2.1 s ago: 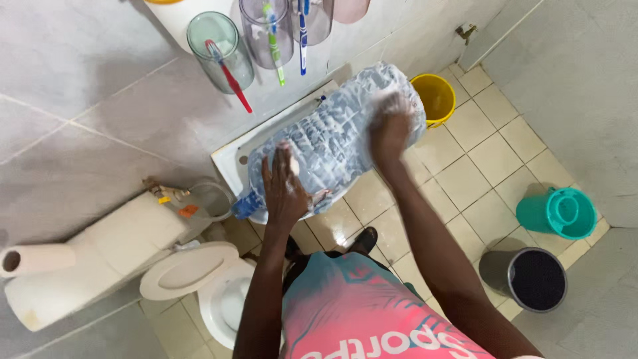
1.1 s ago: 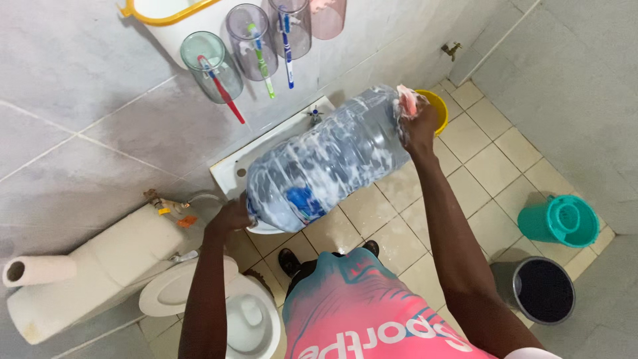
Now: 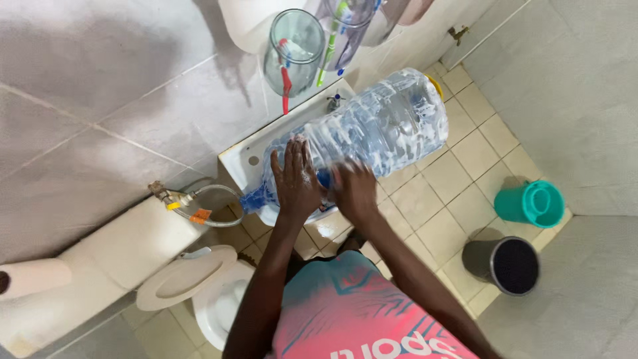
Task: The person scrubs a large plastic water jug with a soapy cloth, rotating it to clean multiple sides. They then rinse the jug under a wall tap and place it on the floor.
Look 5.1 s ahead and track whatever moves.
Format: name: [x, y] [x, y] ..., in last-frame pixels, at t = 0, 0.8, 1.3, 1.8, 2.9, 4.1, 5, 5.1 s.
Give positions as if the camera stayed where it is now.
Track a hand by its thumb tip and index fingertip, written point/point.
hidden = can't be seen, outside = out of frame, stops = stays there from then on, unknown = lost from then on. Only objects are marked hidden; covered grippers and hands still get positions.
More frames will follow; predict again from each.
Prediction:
soapy pink cloth: [344, 170] [361, 200] [333, 98] [337, 122] [369, 171] [361, 117] [365, 115] [388, 154]
left hand: [317, 166]/[302, 141] [318, 173]/[315, 141] [320, 165]/[313, 142] [319, 165]/[313, 140] [335, 166]/[330, 138] [359, 173]/[335, 130] [348, 163]/[328, 131] [340, 157]/[331, 130]
right hand: [333, 171]/[331, 162] [359, 201]/[359, 191] [314, 136]/[324, 124] [330, 148]/[325, 131] [356, 176]/[352, 165] [347, 133]/[349, 123] [354, 133]/[352, 123] [372, 167]/[374, 155]

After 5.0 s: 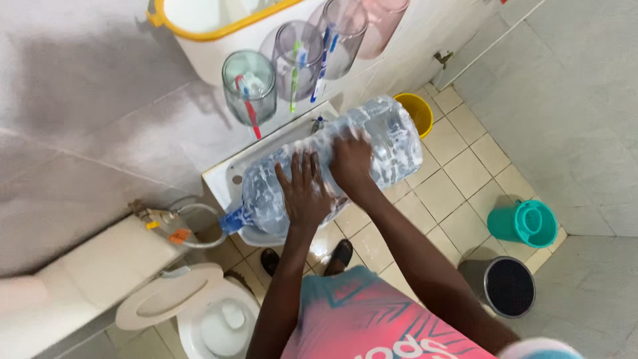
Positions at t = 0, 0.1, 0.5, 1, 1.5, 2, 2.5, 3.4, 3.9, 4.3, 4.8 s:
soapy pink cloth: [347, 136] [370, 172] [370, 170] [354, 139] [351, 123] [409, 199] [364, 125] [350, 129] [397, 169] [352, 102] [383, 147]
left hand: [332, 182]/[310, 152] [323, 176]/[313, 150] [348, 192]/[322, 149] [346, 192]/[325, 151] [349, 197]/[325, 152] [355, 197]/[336, 148] [367, 177]/[343, 137] [367, 174]/[342, 136] [376, 180]/[348, 129] [365, 171]/[353, 130] [365, 167]/[353, 133]
right hand: [337, 153]/[335, 143] [355, 185]/[356, 173] [366, 173]/[362, 165] [347, 143]/[342, 136] [341, 133]/[338, 123] [406, 205]/[417, 192] [362, 136]/[358, 127] [354, 141]/[355, 127] [406, 177]/[405, 170] [351, 104]/[353, 101] [392, 160]/[378, 143]

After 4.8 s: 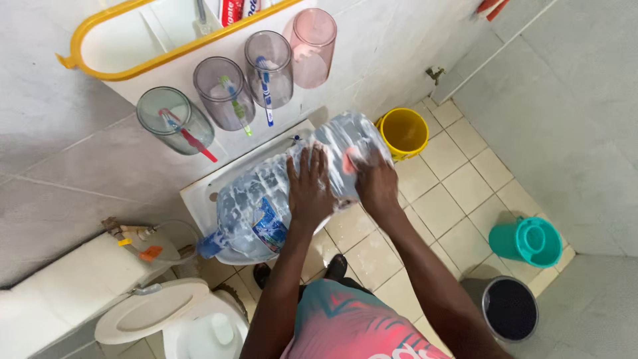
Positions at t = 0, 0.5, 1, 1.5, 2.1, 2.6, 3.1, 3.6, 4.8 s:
large clear plastic water jug: [299, 186] [297, 185] [296, 194] [298, 186] [293, 180] [295, 186] [310, 179] [317, 182] [317, 183]
soapy pink cloth: [353, 160] [333, 182] [346, 124] [359, 144] [363, 144] [342, 120] [361, 159] [368, 190] [390, 128]
left hand: [337, 180]/[320, 147] [326, 177]/[313, 146] [353, 198]/[331, 147] [355, 195]/[331, 144] [351, 190]/[327, 138] [354, 193]/[325, 143] [353, 191]/[328, 142] [360, 187]/[331, 140] [363, 183]/[327, 138]
right hand: [362, 173]/[347, 156] [341, 194]/[334, 178] [350, 139]/[348, 115] [364, 160]/[355, 132] [364, 161]/[359, 135] [342, 144]/[339, 117] [352, 185]/[354, 155] [374, 196]/[366, 178] [384, 139]/[388, 120]

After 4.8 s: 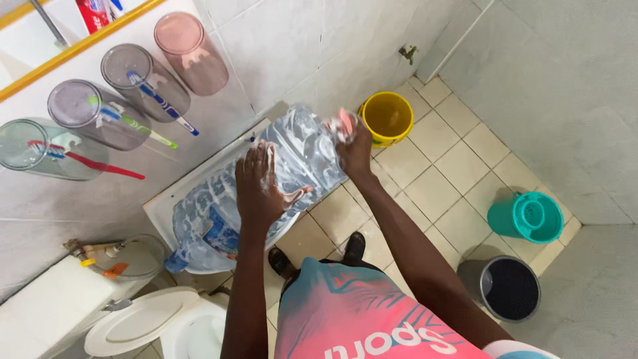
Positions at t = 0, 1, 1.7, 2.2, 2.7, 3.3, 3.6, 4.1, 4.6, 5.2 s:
large clear plastic water jug: [261, 189] [273, 164] [286, 150] [293, 146] [294, 148] [293, 141] [289, 142] [295, 141] stops
soapy pink cloth: [343, 125] [310, 133] [315, 96] [309, 132] [306, 125] [303, 111] [310, 116] [312, 119] [298, 111] [312, 123]
left hand: [312, 186]/[268, 142] [324, 142]/[306, 117] [320, 128]/[299, 110] [328, 126]/[306, 105] [325, 127]/[303, 108] [326, 125]/[304, 106] [323, 128]/[302, 111] [327, 128]/[307, 109] stops
right hand: [339, 137]/[339, 116] [313, 137]/[300, 121] [322, 111]/[310, 93] [331, 134]/[313, 127] [316, 131]/[306, 114] [313, 133]/[306, 115] [311, 133]/[303, 115] [307, 132]/[297, 116] [294, 118]/[278, 103] [323, 137]/[324, 107]

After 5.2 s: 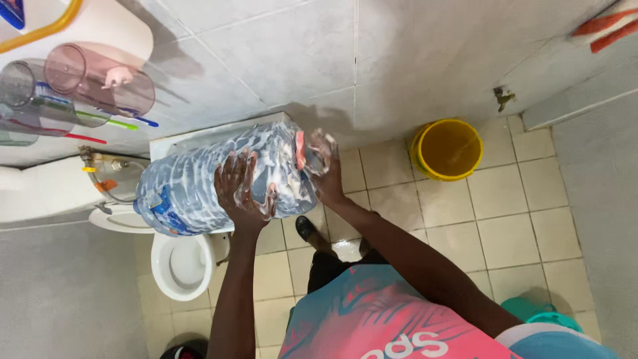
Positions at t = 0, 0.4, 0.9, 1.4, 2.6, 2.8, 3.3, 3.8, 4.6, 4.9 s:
large clear plastic water jug: [225, 179] [235, 173] [240, 173] [236, 171] [226, 175] [228, 177] [228, 175] [210, 181] [215, 180] [222, 195]
soapy pink cloth: [302, 150] [309, 176] [305, 152] [306, 169] [307, 204] [316, 202] [323, 176] [270, 153] [170, 174] [219, 231]
left hand: [272, 180]/[254, 153] [273, 179]/[254, 152] [272, 178]/[254, 152] [271, 177]/[252, 151] [269, 171]/[250, 148] [268, 171]/[249, 148] [269, 175]/[250, 150] [259, 179]/[242, 159] [122, 196]/[126, 190] [116, 195]/[126, 182]
right hand: [305, 168]/[323, 139] [305, 188]/[309, 179] [311, 162]/[308, 141] [309, 185]/[303, 170] [313, 214]/[309, 202] [316, 214]/[311, 199] [321, 184]/[321, 173] [267, 179]/[266, 159] [171, 195]/[167, 170] [223, 255]/[199, 229]

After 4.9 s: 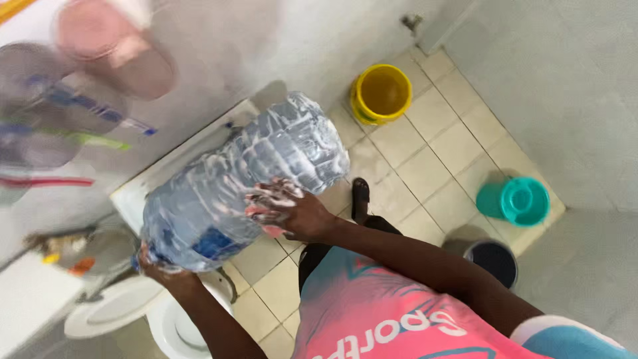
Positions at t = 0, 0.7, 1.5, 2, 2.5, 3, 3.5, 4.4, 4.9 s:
large clear plastic water jug: [244, 186] [365, 160] [418, 68] [414, 71] [406, 78] [403, 79] [403, 81] [400, 89] [403, 83]
soapy pink cloth: [267, 209] [457, 171] [458, 127] [416, 86] [415, 94] [414, 93] [413, 98] [404, 108] [409, 104]
left hand: [132, 246]/[131, 234] [354, 160]/[332, 147] [420, 75]/[412, 67] [430, 77]/[425, 67] [420, 83]/[413, 72] [418, 86]/[407, 72] [416, 91]/[408, 77] [412, 87]/[406, 77] [415, 85]/[410, 75]
right hand: [281, 232]/[250, 215] [465, 168]/[456, 163] [464, 119]/[447, 124] [415, 93]/[419, 75] [411, 107]/[417, 84] [409, 107]/[412, 85] [412, 112]/[412, 90] [401, 121]/[401, 105] [406, 114]/[408, 98]

